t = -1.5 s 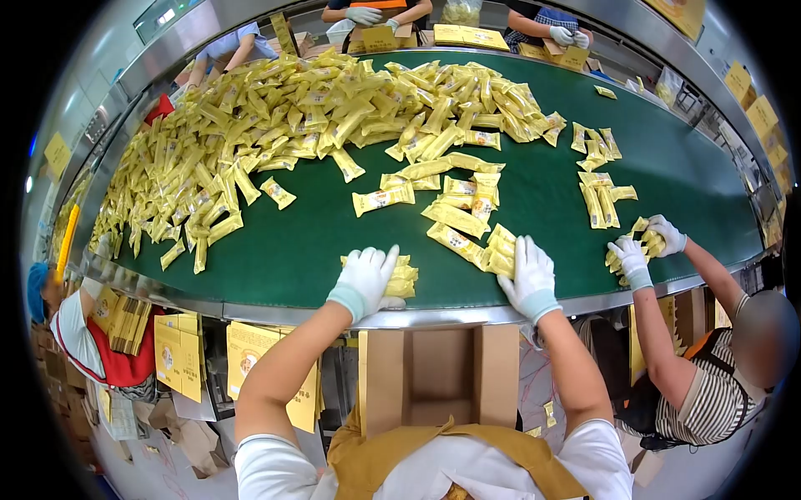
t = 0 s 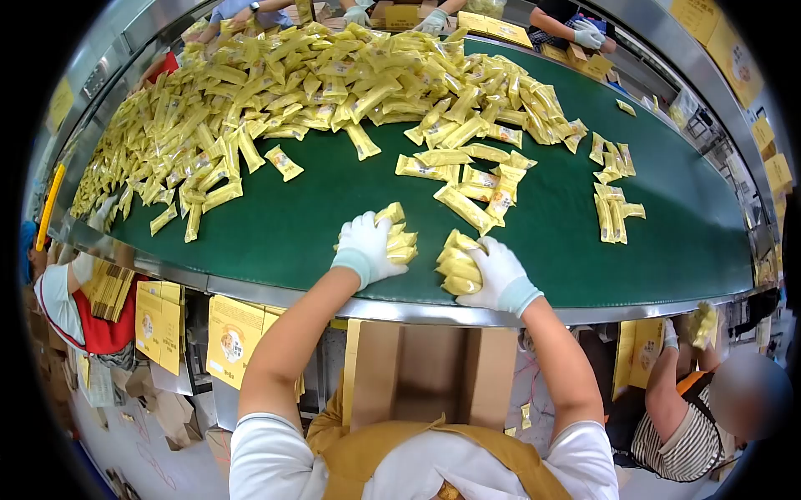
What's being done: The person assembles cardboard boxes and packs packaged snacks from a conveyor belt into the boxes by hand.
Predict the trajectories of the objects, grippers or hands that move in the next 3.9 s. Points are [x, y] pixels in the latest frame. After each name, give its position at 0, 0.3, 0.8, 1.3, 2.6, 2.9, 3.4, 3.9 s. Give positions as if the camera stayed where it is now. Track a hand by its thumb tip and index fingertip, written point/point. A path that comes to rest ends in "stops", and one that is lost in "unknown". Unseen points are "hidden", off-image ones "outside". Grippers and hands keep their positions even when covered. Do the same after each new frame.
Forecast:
bunch of yellow snack packets: [392, 236] [389, 243] [349, 299] [430, 382] [415, 353] [383, 344] stops
bunch of yellow snack packets: [461, 264] [464, 264] [425, 389] [420, 405] [394, 410] [381, 388] stops
bunch of yellow snack packets: hidden hidden hidden hidden hidden hidden [237, 174] [347, 211]
bunch of yellow snack packets: hidden hidden hidden hidden hidden [480, 191] [424, 184] [391, 231]
left hand: [401, 268]/[385, 217] [398, 274]/[374, 207] [348, 326]/[346, 243] [434, 409]/[444, 337] [401, 389]/[431, 357] [226, 189]/[213, 178] [235, 171]/[215, 161] [369, 221]/[368, 189]
right hand: [463, 300]/[470, 249] [465, 296]/[478, 228] [451, 419]/[428, 368] [409, 404]/[402, 371] [405, 432]/[403, 403] [531, 218]/[538, 202] [424, 181]/[452, 160] [385, 245]/[390, 203]

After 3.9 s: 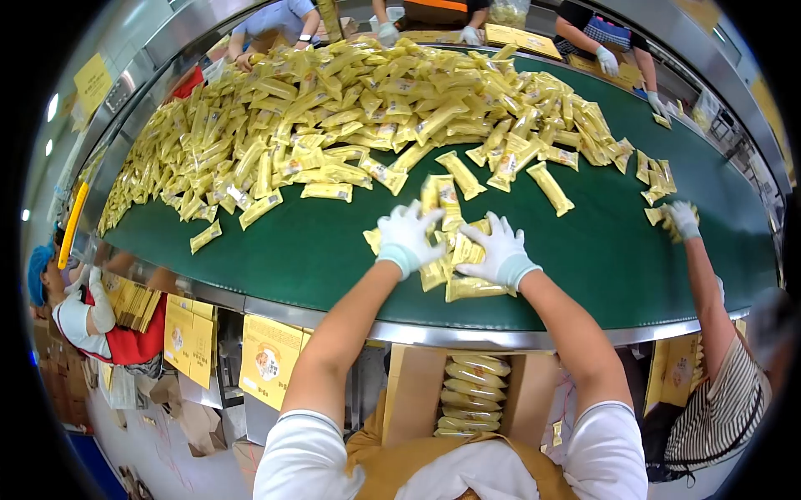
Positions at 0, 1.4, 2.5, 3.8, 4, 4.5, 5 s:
bunch of yellow snack packets: [419, 237] [467, 226] [445, 274] [437, 261] [435, 263] [361, 278] [460, 373]
bunch of yellow snack packets: [473, 260] [497, 287] [525, 287] [489, 269] [490, 270] [436, 409] [423, 422]
left hand: [442, 248]/[440, 214] [485, 237]/[465, 210] [448, 310]/[449, 247] [434, 298]/[425, 231] [433, 301]/[417, 234] [348, 318]/[343, 246] [451, 417]/[456, 368]
right hand: [460, 273]/[463, 229] [510, 286]/[504, 275] [518, 315]/[539, 282] [488, 299]/[498, 235] [490, 304]/[505, 241] [463, 430]/[434, 383] [436, 439]/[419, 411]

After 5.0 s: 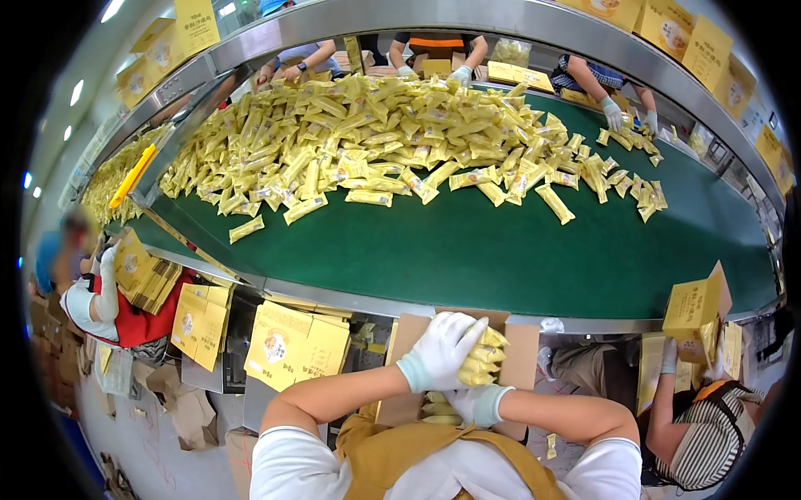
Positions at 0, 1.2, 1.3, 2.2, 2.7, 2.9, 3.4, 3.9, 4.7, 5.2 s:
bunch of yellow snack packets: [481, 354] [472, 353] [467, 353] [445, 356] stops
bunch of yellow snack packets: hidden hidden hidden [449, 227] [507, 270] [528, 268] [492, 237] [492, 245] [476, 274] [480, 247]
left hand: [479, 373]/[487, 316] [448, 382]/[466, 338] [448, 370]/[453, 345] [461, 236]/[450, 205] [371, 268]/[361, 251] [376, 270]/[369, 256] [370, 270]/[367, 261] [368, 270]/[366, 262] [364, 270]/[363, 264] [361, 269]/[362, 264]
right hand: [458, 415]/[442, 388] [459, 409]/[444, 392] [451, 410]/[443, 396] [448, 395]/[427, 389] [512, 292]/[530, 273] [531, 288]/[545, 273] [498, 253]/[507, 240] [509, 255]/[506, 239] [467, 274]/[466, 272] [472, 260]/[485, 226]

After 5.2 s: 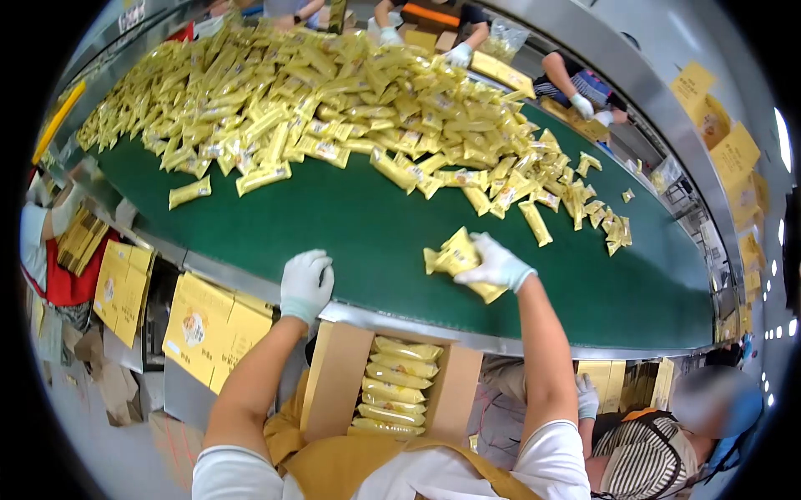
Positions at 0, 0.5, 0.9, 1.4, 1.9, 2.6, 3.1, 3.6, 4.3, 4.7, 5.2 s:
yellow cardboard box: [394, 385] [394, 385] [394, 385] [394, 385] [394, 385] [394, 385] [376, 382] [423, 313] [680, 61] [660, 50] [637, 40]
bunch of yellow snack packets: [466, 262] [430, 286] [431, 295] [503, 308] [368, 401] [377, 396] [381, 396] [381, 396] hidden hidden hidden
left hand: [328, 269]/[329, 262] [326, 268]/[328, 262] [321, 267]/[323, 261] [317, 266]/[319, 261] [314, 266]/[315, 262] [317, 294]/[317, 286] [306, 378]/[304, 365] [385, 371]/[349, 311] [658, 29]/outside [607, 82]/[613, 42] [306, 346]/[289, 342]
right hand: [456, 276]/[471, 239] [430, 318]/[438, 278] [430, 321]/[443, 266] [509, 322]/[501, 272] [371, 437]/[392, 360] [399, 398]/[428, 363] [421, 361]/[426, 352] [501, 346]/[498, 347] [712, 110]/[724, 97] [646, 79]/[668, 75] [466, 348]/[459, 348]

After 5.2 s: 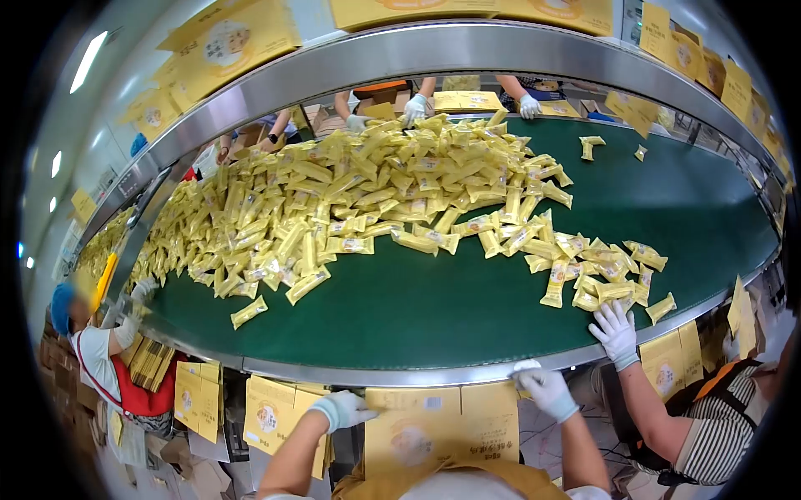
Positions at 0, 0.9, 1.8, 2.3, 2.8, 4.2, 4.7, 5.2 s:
yellow cardboard box: [442, 427] [442, 427] [442, 427] [442, 427] [442, 427] [417, 431] [416, 466] [440, 462]
heap of yellow snack packets: [419, 175] [382, 182] [389, 208] [394, 266] [396, 286] [381, 296] stops
left hand: [378, 415]/[365, 415] [357, 183]/[344, 177] [371, 215]/[358, 199] [382, 281]/[385, 268] [352, 316]/[356, 293] [363, 423]/[340, 406] [281, 471]/[345, 473] outside
right hand: [522, 379]/[518, 381] [408, 173]/[413, 164] [411, 197]/[414, 189] [419, 265]/[420, 245] [441, 307]/[449, 280] [474, 414]/[484, 398] [529, 443]/[529, 408] [483, 450]/[512, 416]

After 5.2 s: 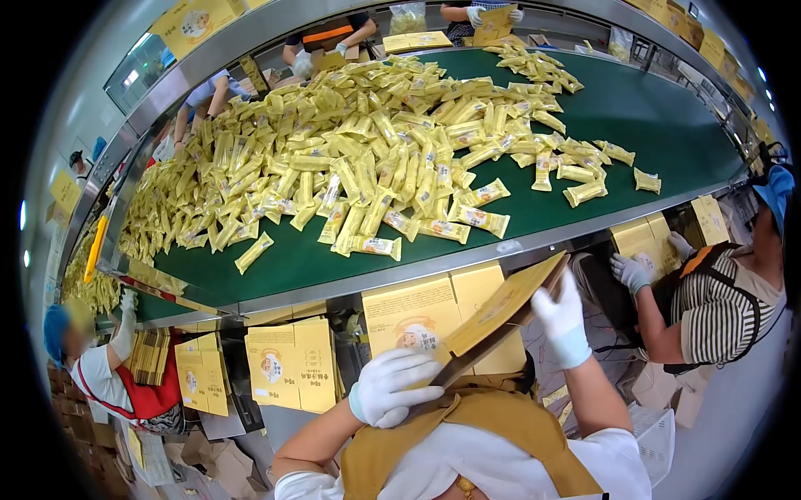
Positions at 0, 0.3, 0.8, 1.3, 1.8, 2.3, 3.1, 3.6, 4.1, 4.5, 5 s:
yellow cardboard box: [494, 321] [440, 343] [419, 320] [417, 330] [416, 324] [425, 319] [402, 327] [399, 317] stops
bunch of yellow snack packets: hidden hidden hidden hidden hidden hidden [361, 239] [361, 239] [355, 220] [351, 240] [349, 228]
bunch of yellow snack packets: hidden hidden hidden hidden hidden hidden [469, 222] [469, 222] [452, 202] [453, 220] [464, 230]
left hand: [409, 404]/[434, 389] [394, 380]/[379, 377] [401, 315]/[392, 274] [402, 331]/[402, 290] [431, 379]/[424, 305] [366, 320]/[375, 282] [372, 327]/[372, 338] [362, 298]/[344, 273] [379, 232]/[370, 193] [360, 267]/[363, 237] [357, 239]/[344, 222]
right hand: [535, 284]/[548, 253] [501, 334]/[511, 325] [462, 356]/[460, 283] [442, 330]/[462, 258] [438, 324]/[443, 295] [488, 288]/[495, 265] [421, 323]/[438, 270] [448, 283]/[453, 257] [412, 221]/[420, 187] [417, 242]/[417, 204] [466, 241]/[466, 219]

